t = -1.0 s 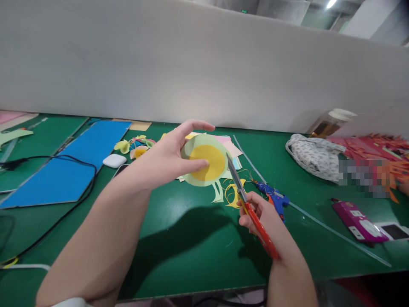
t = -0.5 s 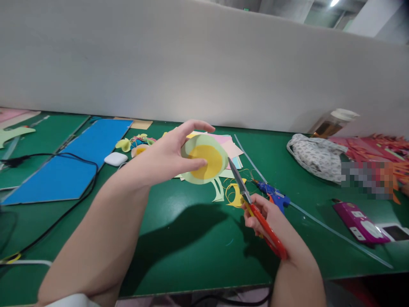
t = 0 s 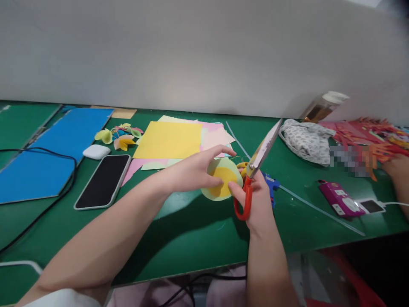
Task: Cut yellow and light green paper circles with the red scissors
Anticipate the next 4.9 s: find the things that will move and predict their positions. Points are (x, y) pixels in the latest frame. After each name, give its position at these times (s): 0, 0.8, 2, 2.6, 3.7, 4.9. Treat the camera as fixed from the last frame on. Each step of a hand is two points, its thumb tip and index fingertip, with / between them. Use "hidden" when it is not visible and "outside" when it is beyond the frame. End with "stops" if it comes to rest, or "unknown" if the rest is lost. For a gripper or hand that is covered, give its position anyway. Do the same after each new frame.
red-handled scissors: (251, 174) (269, 171) (258, 170) (228, 183) (235, 178) (233, 179)
stack of yellow and light green paper circles: (222, 179) (226, 166) (211, 144) (191, 120) (212, 142) (208, 136)
left hand: (221, 181)/(236, 157) (228, 167)/(228, 139) (214, 145)/(209, 118) (192, 119)/(177, 88) (215, 142)/(210, 114) (210, 138)/(202, 111)
right hand: (225, 183)/(238, 172) (242, 173)/(252, 169) (237, 175)/(244, 172) (212, 192)/(218, 184) (232, 196)/(222, 179) (229, 195)/(219, 180)

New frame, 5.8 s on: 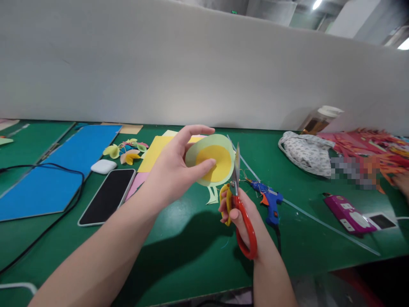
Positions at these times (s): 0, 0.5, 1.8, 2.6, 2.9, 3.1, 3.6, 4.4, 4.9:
red-handled scissors: (236, 194) (235, 194) (236, 199) (238, 204) (239, 206) (243, 207) (251, 189) (266, 187) (222, 197)
stack of yellow and light green paper circles: (210, 160) (211, 161) (203, 162) (198, 167) (196, 169) (194, 168) (223, 200) (227, 172) (193, 135)
left hand: (214, 162)/(212, 134) (215, 161)/(213, 135) (210, 162)/(207, 131) (203, 167)/(205, 138) (199, 170)/(204, 142) (197, 167)/(202, 143) (221, 200)/(240, 179) (228, 171)/(223, 151) (193, 134)/(173, 115)
right hand: (232, 211)/(223, 197) (231, 209)/(223, 196) (226, 215)/(225, 204) (220, 225)/(235, 211) (222, 227)/(236, 214) (232, 228)/(243, 216) (226, 195)/(240, 185) (244, 184)/(254, 185) (208, 199)/(211, 198)

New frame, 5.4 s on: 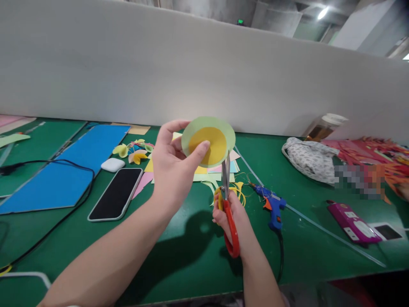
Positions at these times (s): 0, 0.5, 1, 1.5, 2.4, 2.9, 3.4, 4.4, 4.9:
stack of yellow and light green paper circles: (208, 142) (215, 151) (216, 152) (216, 151) (217, 151) (215, 149) (214, 147) (216, 150) (217, 151)
left hand: (209, 144)/(190, 126) (217, 152)/(201, 141) (217, 153)/(202, 141) (217, 153)/(201, 141) (217, 152)/(202, 141) (216, 150)/(200, 138) (214, 148)/(197, 129) (215, 151)/(203, 129) (218, 152)/(206, 131)
right hand: (202, 215)/(214, 201) (219, 203)/(215, 198) (215, 203)/(214, 199) (214, 202)/(215, 199) (216, 198)/(216, 199) (212, 200)/(216, 200) (213, 201)/(216, 202) (219, 203)/(219, 198) (217, 202)/(219, 200)

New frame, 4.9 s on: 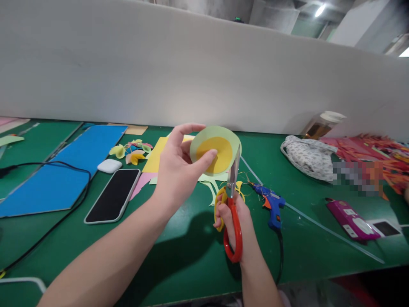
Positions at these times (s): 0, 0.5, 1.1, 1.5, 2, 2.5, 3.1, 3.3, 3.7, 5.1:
red-handled scissors: (230, 197) (229, 198) (230, 199) (231, 199) (233, 198) (233, 201) (236, 204) (238, 205) (258, 198) (267, 190)
stack of yellow and light green paper circles: (215, 151) (209, 149) (205, 148) (205, 150) (209, 156) (203, 157) (199, 160) (199, 161) (206, 167) (235, 188)
left hand: (216, 152)/(203, 130) (210, 150)/(200, 122) (204, 150)/(195, 117) (206, 152)/(197, 118) (211, 158)/(206, 126) (208, 159)/(204, 125) (205, 161)/(202, 128) (204, 162)/(202, 129) (208, 166)/(210, 138) (238, 184)/(237, 162)
right hand: (215, 203)/(218, 200) (214, 202)/(217, 203) (211, 209)/(220, 207) (218, 209)/(220, 203) (220, 207)/(220, 202) (217, 212)/(224, 207) (219, 220)/(230, 210) (220, 220)/(234, 212) (242, 209)/(248, 202) (242, 190)/(254, 186)

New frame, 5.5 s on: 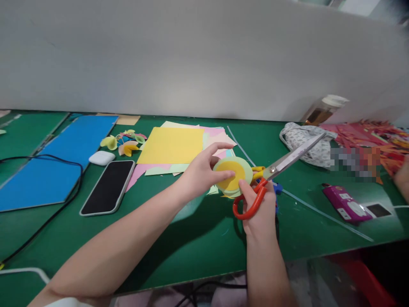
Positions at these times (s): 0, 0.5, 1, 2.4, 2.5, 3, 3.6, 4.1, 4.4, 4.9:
red-handled scissors: (265, 177) (268, 178) (268, 178) (245, 172) (232, 175) (222, 188) (219, 192) (220, 191) (227, 186) (232, 183)
stack of yellow and light green paper circles: (232, 177) (234, 176) (235, 175) (207, 139) (197, 131) (180, 116) (189, 124) (193, 126) (207, 136) (219, 146)
left hand: (235, 173)/(234, 150) (238, 174)/(233, 148) (237, 172)/(233, 148) (208, 136)/(197, 116) (197, 127)/(183, 107) (180, 112)/(160, 95) (188, 118)/(172, 102) (193, 122)/(179, 107) (207, 134)/(194, 116) (219, 146)/(207, 131)
right hand: (239, 178)/(251, 173) (242, 177)/(254, 174) (242, 178)/(254, 173) (227, 182)/(232, 172) (216, 190)/(224, 177) (209, 208)/(219, 172) (217, 221)/(208, 176) (218, 218)/(209, 176) (222, 209)/(216, 173) (224, 201)/(222, 174)

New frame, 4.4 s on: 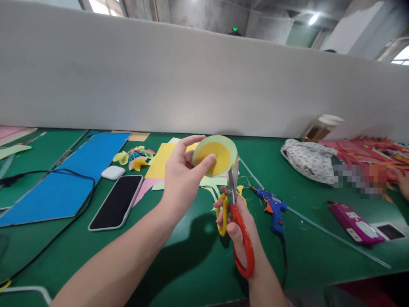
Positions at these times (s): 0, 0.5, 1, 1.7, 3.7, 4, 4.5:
red-handled scissors: (233, 203) (238, 200) (239, 201) (237, 202) hidden (241, 209) (240, 208)
stack of yellow and light green paper circles: (215, 156) (225, 166) (225, 166) (218, 162) (211, 178) stops
left hand: (215, 155)/(203, 139) (225, 165)/(214, 152) (226, 166)/(216, 151) (220, 162)/(207, 136) (213, 176)/(217, 148) stops
right hand: (230, 225)/(222, 189) (231, 217)/(227, 190) stops

